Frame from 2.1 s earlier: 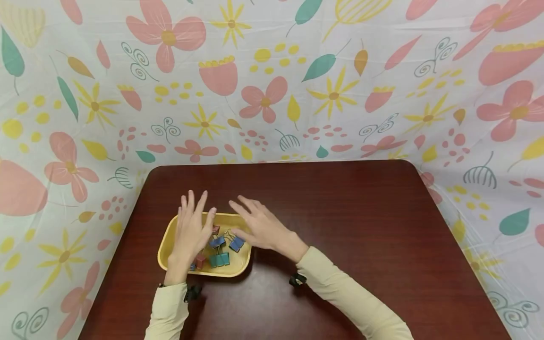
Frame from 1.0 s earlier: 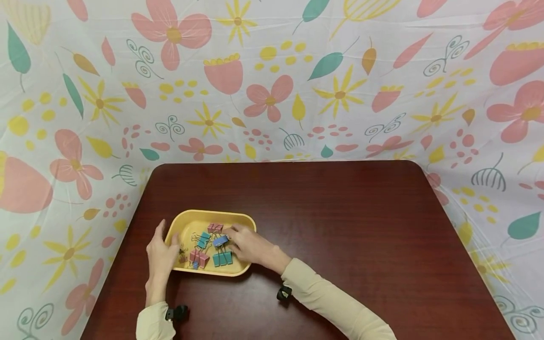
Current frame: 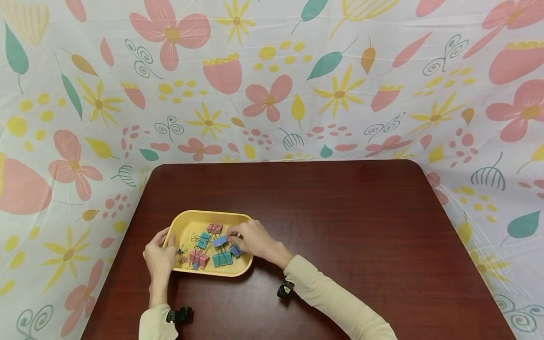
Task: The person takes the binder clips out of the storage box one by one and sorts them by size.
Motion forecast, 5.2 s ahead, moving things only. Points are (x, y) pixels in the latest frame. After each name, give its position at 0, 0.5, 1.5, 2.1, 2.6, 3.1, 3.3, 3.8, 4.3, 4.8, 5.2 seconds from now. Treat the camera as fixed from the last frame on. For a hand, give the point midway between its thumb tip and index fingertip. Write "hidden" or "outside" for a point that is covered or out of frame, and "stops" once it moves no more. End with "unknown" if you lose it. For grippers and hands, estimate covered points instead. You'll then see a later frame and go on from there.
large blue binder clip: (235, 251) (238, 235) (268, 217) (274, 214) stops
right hand: (236, 239) (242, 219) (275, 201) (281, 200) (282, 199) (277, 191) (269, 191) (255, 195) (244, 205) (233, 220) (226, 234)

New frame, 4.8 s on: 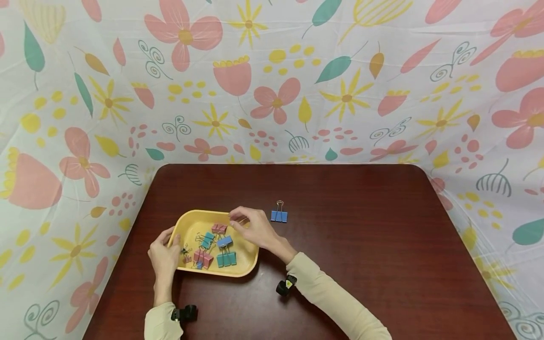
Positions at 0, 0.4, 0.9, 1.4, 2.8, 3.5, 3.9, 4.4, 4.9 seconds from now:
large teal binder clip: (226, 259) (226, 259) (226, 259) (227, 263) (224, 261) (223, 257) (224, 252) (227, 248) (237, 236)
right hand: (238, 221) (231, 234) (227, 250) (228, 253) (229, 253) (229, 243) (230, 237) (234, 232) (245, 221)

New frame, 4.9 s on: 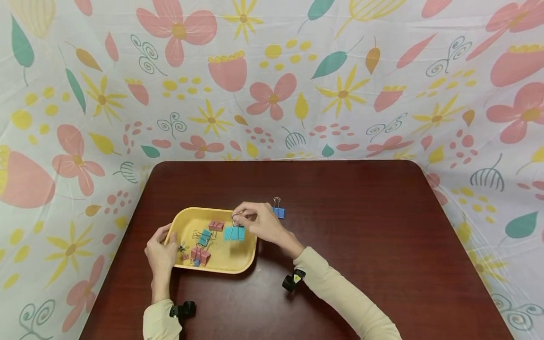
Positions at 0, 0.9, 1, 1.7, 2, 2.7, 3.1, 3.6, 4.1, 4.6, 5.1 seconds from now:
large teal binder clip: (234, 233) (226, 249) (223, 249) (235, 234) (241, 231) (255, 226) (269, 220) (287, 215) (298, 215) stops
right hand: (242, 218) (236, 233) (234, 234) (246, 215) (250, 212) (262, 207) (276, 202) (296, 198) (307, 199) (310, 200) (311, 200)

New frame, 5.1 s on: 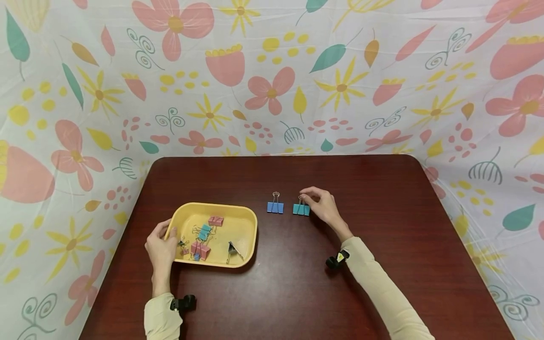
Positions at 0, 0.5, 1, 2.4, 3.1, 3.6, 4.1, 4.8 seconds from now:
medium blue binder clip: (232, 248) (232, 248) (232, 248) (232, 248) (229, 240) (222, 234) (232, 225) (247, 213)
right hand: (310, 194) (305, 185) (285, 186) (228, 251) (229, 246) (228, 228) unknown

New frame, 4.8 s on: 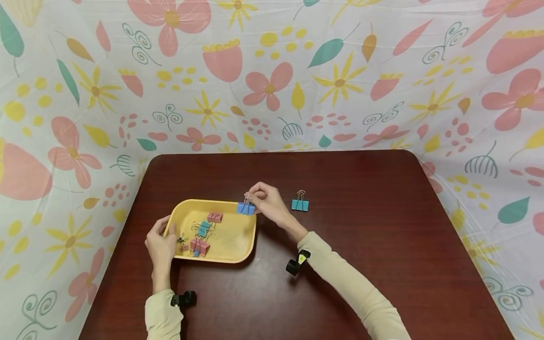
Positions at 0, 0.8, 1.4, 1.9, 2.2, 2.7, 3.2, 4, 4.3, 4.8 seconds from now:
medium blue binder clip: (246, 209) (267, 226) (268, 231) stops
right hand: (255, 196) (276, 214) (279, 220) (278, 220) (279, 215) (264, 203) (241, 205) (204, 235) (199, 244) (210, 246)

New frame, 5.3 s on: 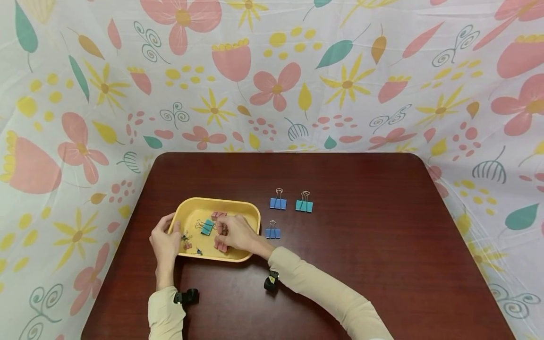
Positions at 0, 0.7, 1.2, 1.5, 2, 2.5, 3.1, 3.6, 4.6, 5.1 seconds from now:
large pink binder clip: (221, 245) (225, 242) (225, 231) (229, 227) (249, 217) (277, 207) (309, 203) (327, 207) stops
right hand: (226, 236) (230, 231) (233, 217) (236, 211) (254, 200) (284, 191) (316, 186) (334, 193) (341, 192) (328, 178)

